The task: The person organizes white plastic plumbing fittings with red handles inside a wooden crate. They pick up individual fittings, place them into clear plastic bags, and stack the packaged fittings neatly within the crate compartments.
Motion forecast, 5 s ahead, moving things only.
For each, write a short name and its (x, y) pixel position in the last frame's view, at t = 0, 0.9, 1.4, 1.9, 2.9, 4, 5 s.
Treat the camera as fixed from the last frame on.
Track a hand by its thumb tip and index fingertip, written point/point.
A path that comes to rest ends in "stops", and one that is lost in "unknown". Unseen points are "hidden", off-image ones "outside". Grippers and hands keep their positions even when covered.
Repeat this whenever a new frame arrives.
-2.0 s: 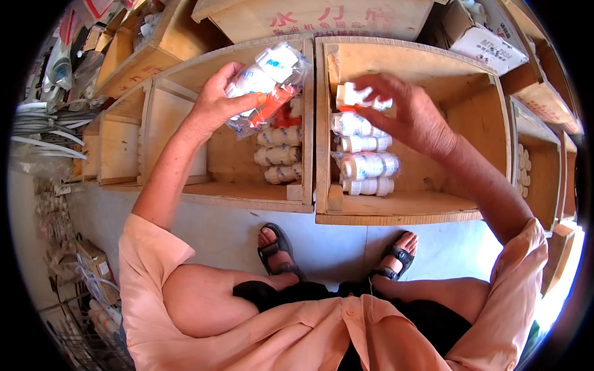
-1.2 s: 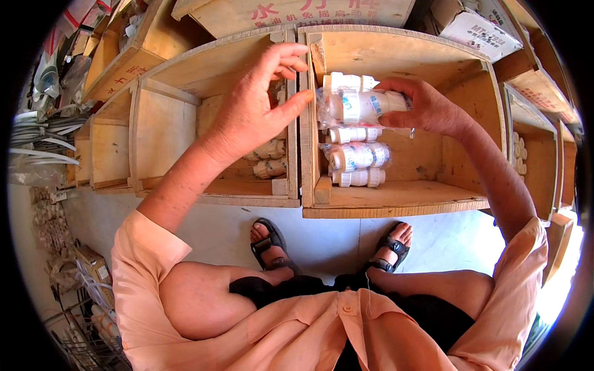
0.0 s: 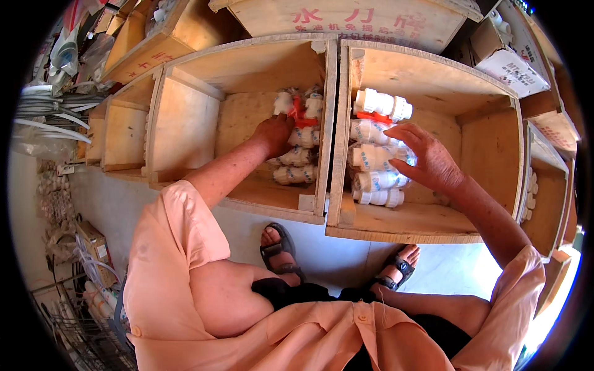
bagged white valve with red handle: (301, 136) (285, 115) (286, 105) (380, 123) (387, 122) stops
bagged white valve with red handle: (286, 104) (286, 104) (286, 104) (286, 104) (286, 104) (286, 106) (272, 104)
left hand: (287, 147)/(291, 125) (270, 110)/(269, 120) (257, 98)/(280, 96) (347, 113)/(353, 92) (290, 102)/(296, 96) (287, 127)/(273, 117) (269, 119)/(267, 110)
right hand: (395, 162)/(391, 134) (391, 142)/(388, 114) (347, 125)/(334, 63) (392, 145)/(387, 96) (420, 86)/(419, 57) (423, 90)/(422, 49) (424, 89)/(422, 47)

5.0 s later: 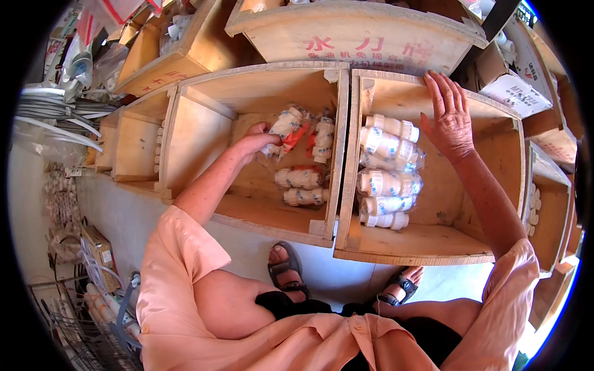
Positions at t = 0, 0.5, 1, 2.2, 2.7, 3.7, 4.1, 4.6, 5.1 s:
bagged white valve with red handle: (286, 131) (290, 133) (303, 146) (292, 144) (293, 134) (313, 149) (313, 152) (317, 152) (316, 148)
left hand: (281, 141)/(279, 132) (284, 148)/(285, 133) (293, 162)/(289, 144) (287, 149)/(287, 141) (283, 150)/(286, 127) (302, 171)/(307, 141) (306, 176)/(311, 137) (308, 177)/(311, 144) (308, 170)/(309, 141)
right hand: (430, 115)/(429, 75) (429, 80)/(437, 34) (327, 261)/(305, 249) (337, 223)/(317, 204) (338, 160)/(344, 116) (352, 146)/(360, 140) (347, 139)/(354, 131) (356, 127)/(366, 127) (357, 143)/(364, 137)

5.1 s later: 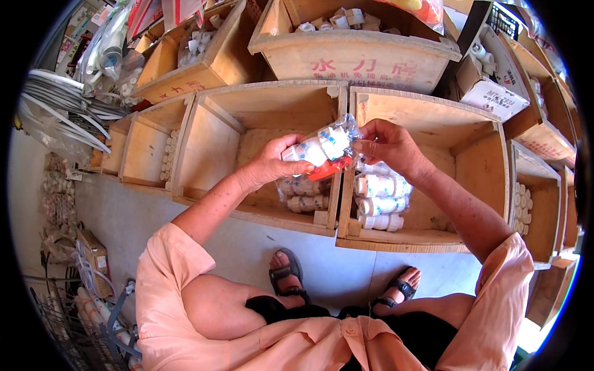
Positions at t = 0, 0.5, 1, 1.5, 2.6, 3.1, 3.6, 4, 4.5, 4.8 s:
bagged white valve with red handle: (320, 150) (320, 151) (320, 153) (340, 175) (392, 123) (381, 126) (385, 128) (384, 129) (389, 130) (389, 130)
left hand: (313, 167)/(313, 146) (314, 161)/(316, 145) (316, 152)/(321, 147) (340, 183)/(347, 159) (360, 202)/(370, 191) (362, 205)/(369, 196) (361, 201)/(367, 196) (360, 199)/(368, 195) (316, 125)/(322, 109) (309, 175)/(308, 162)
right hand: (355, 145)/(360, 141) (372, 127)/(372, 125) (350, 138)/(347, 89) (353, 197)/(333, 144) (409, 140)/(404, 113) (390, 141)/(385, 112) (402, 145)/(400, 116) (397, 146)/(396, 120) (381, 143)/(373, 109) (346, 267)/(328, 259)

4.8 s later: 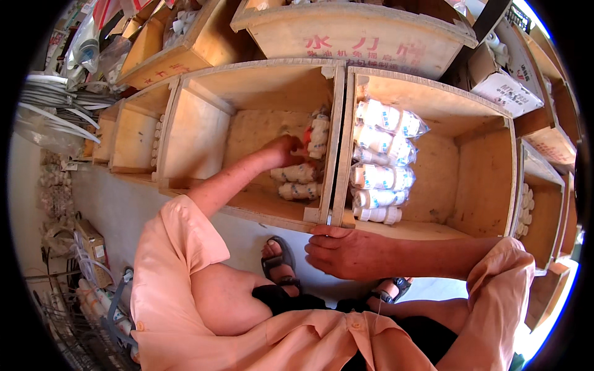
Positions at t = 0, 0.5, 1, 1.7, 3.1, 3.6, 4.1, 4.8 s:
bagged white valve with red handle: (294, 173) (304, 171) (307, 164) (359, 262) hidden outside outside outside
left hand: (301, 160)/(300, 146) (291, 184)/(297, 165) (287, 178)/(288, 162) (286, 148)/(302, 125) (301, 112)/(307, 113) (316, 130)/(323, 121) (307, 109)/(310, 112) (317, 112)/(315, 114)
right hand: (337, 266)/(318, 257) (338, 265)/(325, 258) (334, 265)/(324, 260) (323, 191)/(323, 138) (357, 187)/(347, 148) (361, 191)/(349, 156) (363, 184)/(348, 153) (355, 184)/(340, 155)

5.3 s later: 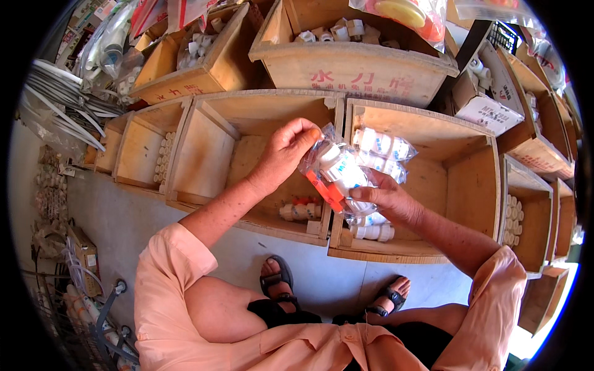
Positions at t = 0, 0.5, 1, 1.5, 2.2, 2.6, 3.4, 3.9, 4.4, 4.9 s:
bagged white valve with red handle: (338, 173) (338, 177) (340, 177) (340, 179) (328, 160) (329, 152) (325, 145) (328, 151) (328, 157) (332, 157)
left hand: (318, 132)/(321, 138) (325, 138)/(325, 142) (324, 138)/(327, 139) (331, 169)/(332, 158) (310, 146)/(315, 143) (305, 137)/(313, 134) (298, 131)/(307, 127) (298, 136)/(310, 133) (303, 143)/(314, 139) (305, 152)/(318, 141)
right hand: (355, 192)/(342, 176) (355, 193)/(341, 180) (359, 192)/(345, 181) (360, 173)/(345, 174) (377, 149)/(375, 147) (381, 140)/(379, 134) (372, 165)/(375, 167) (372, 164)/(375, 165) (372, 158)/(375, 155) (377, 152)/(378, 152)

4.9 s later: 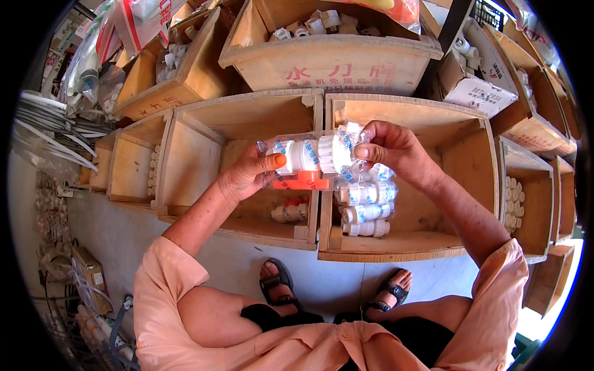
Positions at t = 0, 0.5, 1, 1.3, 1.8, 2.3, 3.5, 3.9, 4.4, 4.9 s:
bagged white valve with red handle: (311, 159) (310, 155) (310, 155) (307, 162) (308, 164) (314, 158) (380, 218) (360, 226) (363, 229) (365, 228)
left hand: (282, 157)/(297, 143) (286, 156)/(300, 136) (289, 160)/(299, 139) (293, 163)/(299, 142) (292, 165)/(301, 144) (291, 154)/(299, 138) (353, 211)/(368, 183) (348, 204)/(364, 186) (322, 157)/(330, 152) (290, 213)/(291, 200)
right hand: (358, 149)/(360, 148) (368, 142)/(368, 140) (368, 131)/(367, 133) (361, 142)/(361, 133) (370, 126)/(368, 128) (363, 178)/(370, 179) (393, 233)/(390, 209) (374, 238)/(373, 221) (376, 236)/(372, 219) (380, 236)/(373, 218)

